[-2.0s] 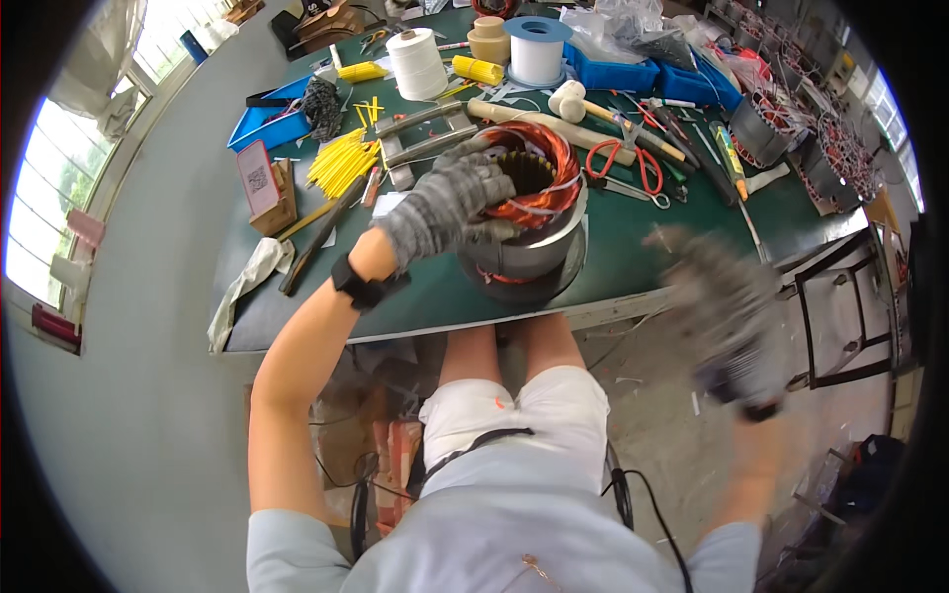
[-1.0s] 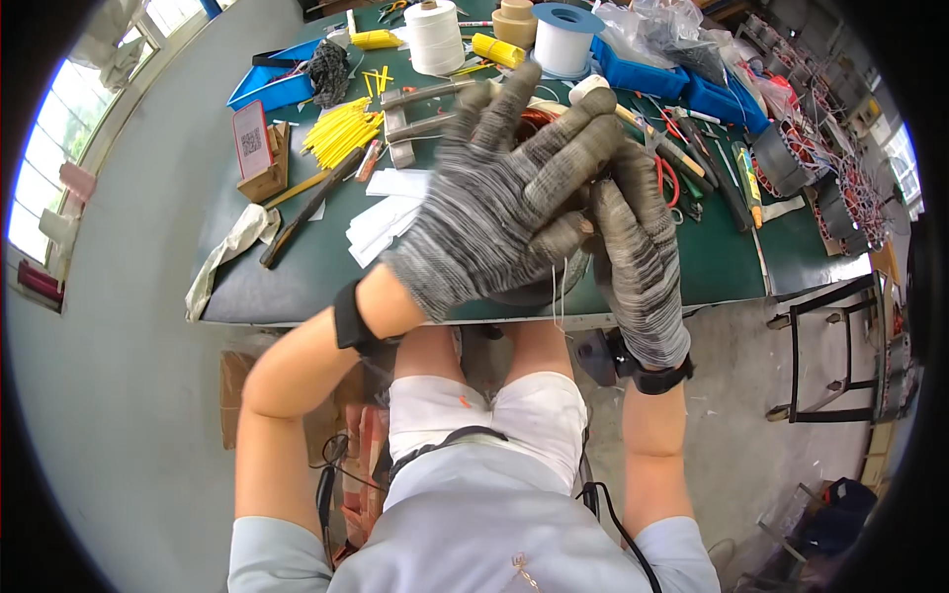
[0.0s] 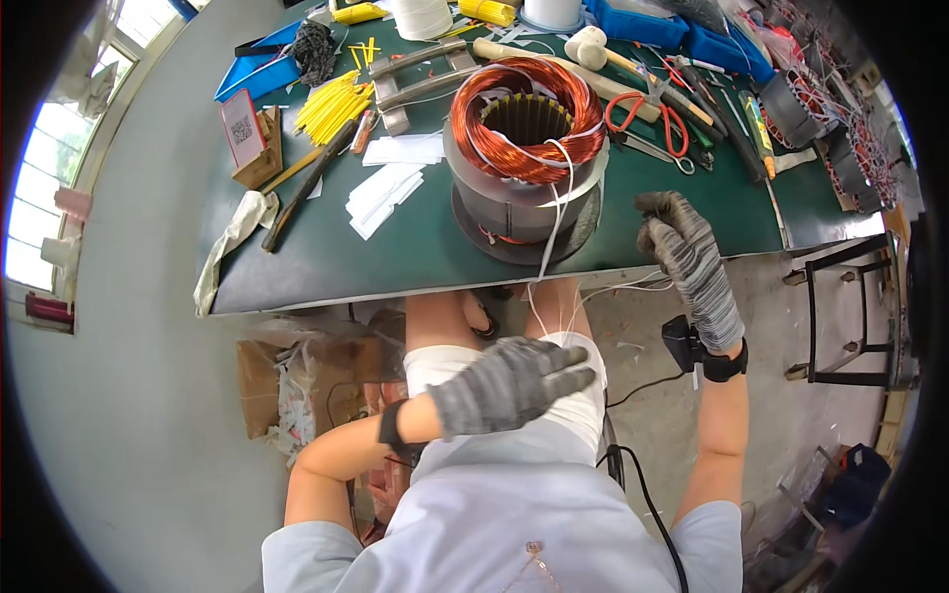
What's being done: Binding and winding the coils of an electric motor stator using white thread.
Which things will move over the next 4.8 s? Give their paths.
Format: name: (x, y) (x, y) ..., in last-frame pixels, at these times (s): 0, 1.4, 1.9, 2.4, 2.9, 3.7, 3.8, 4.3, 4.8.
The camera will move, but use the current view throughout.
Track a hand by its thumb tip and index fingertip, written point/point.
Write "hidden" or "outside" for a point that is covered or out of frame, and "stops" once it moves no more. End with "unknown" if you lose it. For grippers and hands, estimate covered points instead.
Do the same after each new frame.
white binding thread: (552, 252) (601, 228) (573, 175) (567, 219) (536, 278) (550, 215) (541, 221) (630, 281) (651, 175)
left hand: (551, 392)/(590, 374) (566, 281)/(581, 261) (594, 226)/(600, 187) (568, 298)/(572, 261) (534, 238)/(530, 221) (520, 196)/(552, 175) (526, 198)/(560, 174) (506, 191)/(525, 175) (536, 178)/(533, 139)
right hand: (655, 221)/(639, 210) (610, 304)/(579, 306) (610, 230)/(631, 199) (580, 288)/(576, 275) (553, 370)/(548, 345) (582, 190)/(605, 183) (530, 268)/(538, 250) (644, 208)/(609, 216) (658, 134)/(644, 99)

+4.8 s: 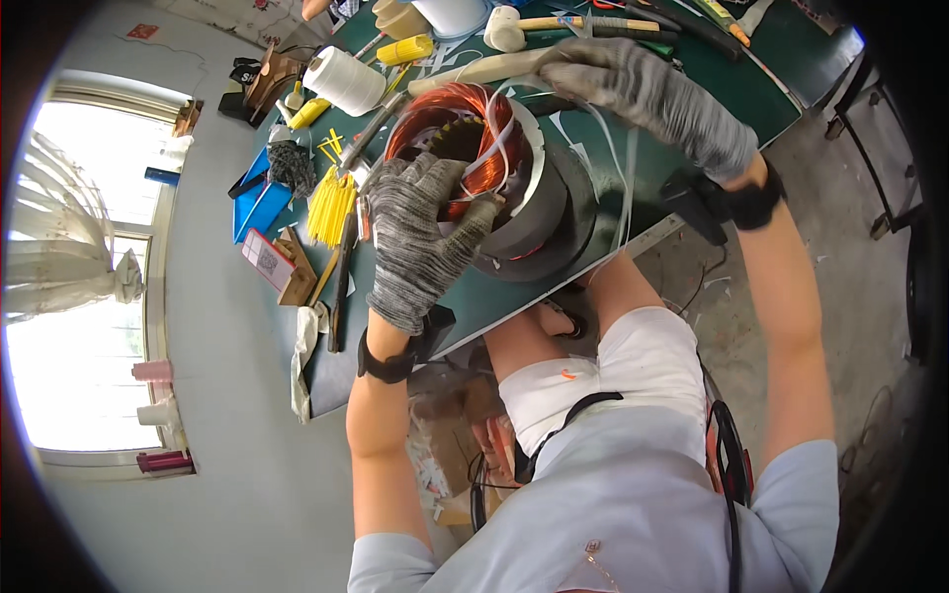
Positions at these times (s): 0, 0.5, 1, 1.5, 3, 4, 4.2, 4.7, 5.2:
motor stator with copper coils: (482, 170) (466, 171) (479, 167) (453, 179) (469, 174) (476, 175) (475, 175) (485, 168) (466, 178)
white binding thread: (601, 133) (491, 145) (527, 189) (530, 221) (515, 185) (561, 125) (539, 165) (559, 264) (508, 156)
left hand: (493, 207)/(469, 173) (476, 209)/(463, 165) (483, 190)/(385, 128) (471, 214)/(463, 184) (501, 198)/(492, 164) (491, 199)/(467, 169) (487, 196)/(472, 166) (491, 197)/(423, 115) (491, 197)/(446, 125)
right hand: (586, 85)/(540, 66) (503, 200)/(484, 147) (509, 241)/(474, 193) (768, 315)/(768, 307) (533, 235)/(534, 207) (612, 75)/(598, 46) (590, 177)/(567, 137) (591, 305)/(566, 283) (474, 127)/(431, 110)

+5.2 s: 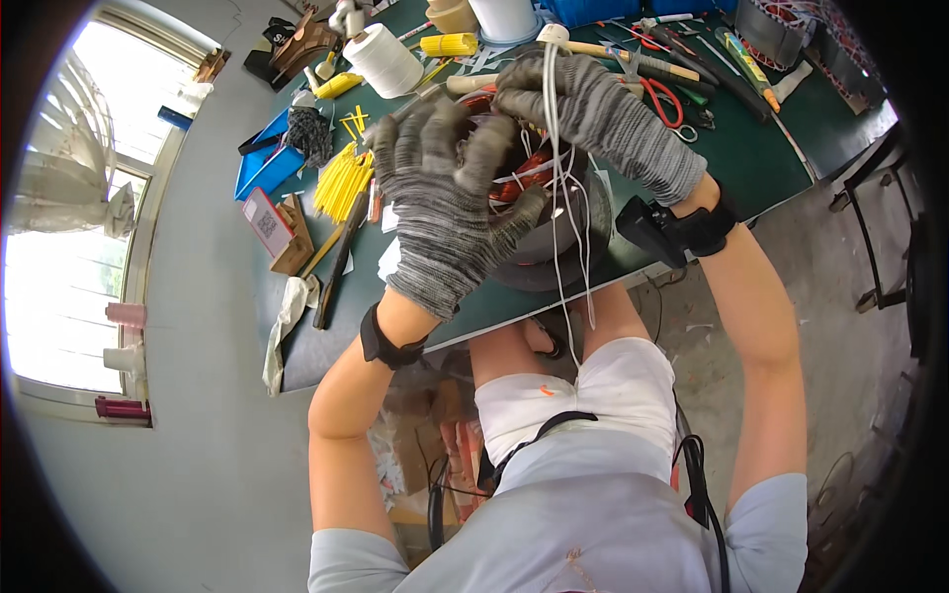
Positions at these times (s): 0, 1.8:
white binding thread: (555, 163) (621, 271)
left hand: (530, 198)/(507, 118) (535, 200)/(518, 157)
right hand: (529, 128)/(493, 101) (714, 375)/(712, 368)

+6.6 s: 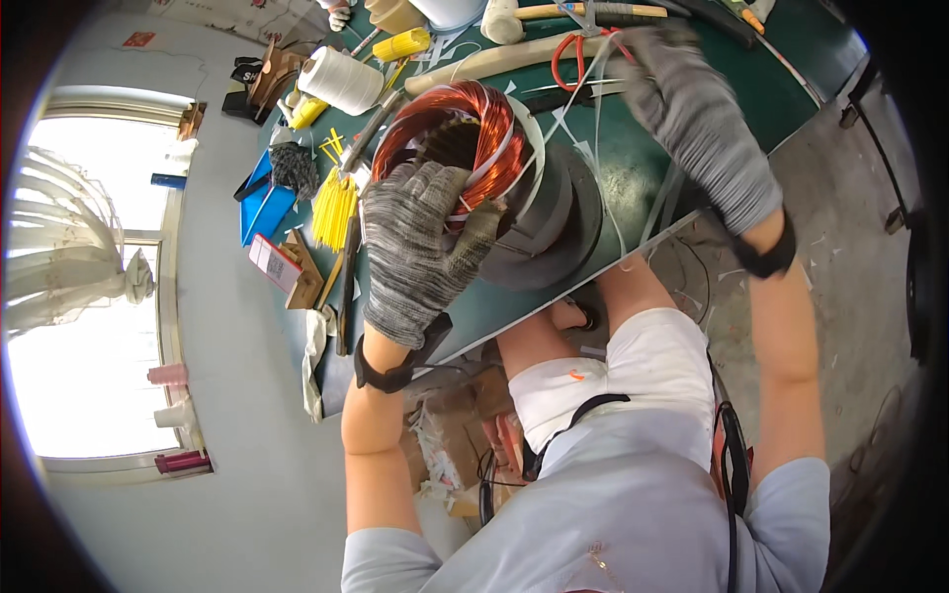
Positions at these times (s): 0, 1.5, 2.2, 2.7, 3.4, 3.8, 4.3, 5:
white binding thread: (581, 92) (588, 225) (536, 256) (501, 267) (584, 117) (471, 187) (567, 280) (617, 290)
left hand: (497, 215)/(469, 181) (498, 202)/(490, 135) (494, 199)/(501, 140) (472, 223)/(482, 174) (487, 216)/(460, 184) (490, 214)/(468, 187) (484, 204)/(444, 153) (491, 207)/(459, 168)
right hand: (640, 78)/(613, 33) (760, 345)/(758, 321) (541, 241)/(540, 202) (528, 278)/(497, 227) (644, 89)/(633, 63) (537, 233)/(489, 183) (605, 397)/(562, 407) (687, 206)/(654, 250)

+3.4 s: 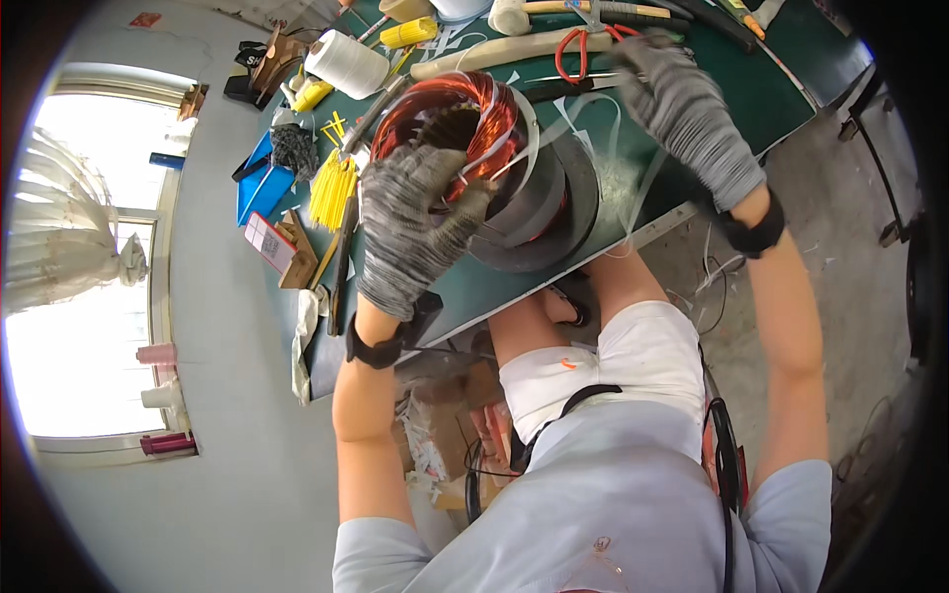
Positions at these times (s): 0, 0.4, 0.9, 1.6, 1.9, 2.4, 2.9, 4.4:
motor stator with copper coils: (474, 163) (470, 162) (473, 163) (478, 164) (486, 175) (489, 187) (467, 165) (484, 159)
white binding thread: (581, 107) (470, 166) (561, 251) (609, 278) (600, 277) (710, 178) (694, 285) (647, 230)
left hand: (484, 195)/(460, 163) (488, 193)/(468, 167) (482, 183)/(446, 133) (489, 186)/(460, 147) (491, 178)/(463, 132) (478, 171)/(492, 146) (438, 191)/(423, 154) (381, 260)/(390, 224)
right hand: (640, 82)/(630, 58) (532, 213)/(488, 160) (599, 365)/(555, 380) (680, 198)/(647, 239) (680, 198)/(675, 228) unknown

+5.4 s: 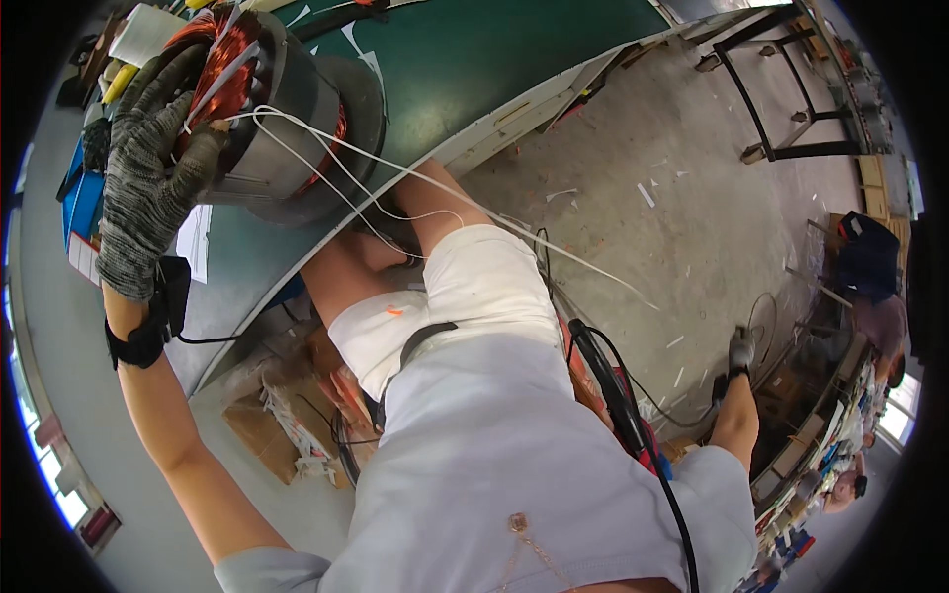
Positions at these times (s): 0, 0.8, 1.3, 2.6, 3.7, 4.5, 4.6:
motor stator with copper coils: (249, 107) (245, 98) (245, 103) (230, 104) (237, 103) (234, 115) (222, 130)
white binding thread: (415, 175) (344, 162) (346, 141) (500, 111) (373, 156) (522, 122) (327, 183)
left hand: (189, 158)/(186, 109) (274, 117)/(259, 62) (283, 106)/(263, 57) (260, 120)/(230, 90) (267, 134)/(252, 109) (268, 108)/(266, 43) (258, 125)/(255, 60)
right hand: (735, 330)/(737, 326) (310, 104)/(312, 73) (355, 151)/(395, 104) (736, 219)/(729, 214) (464, 171)/(432, 164) (703, 274)/(707, 262) (658, 217)/(655, 201)

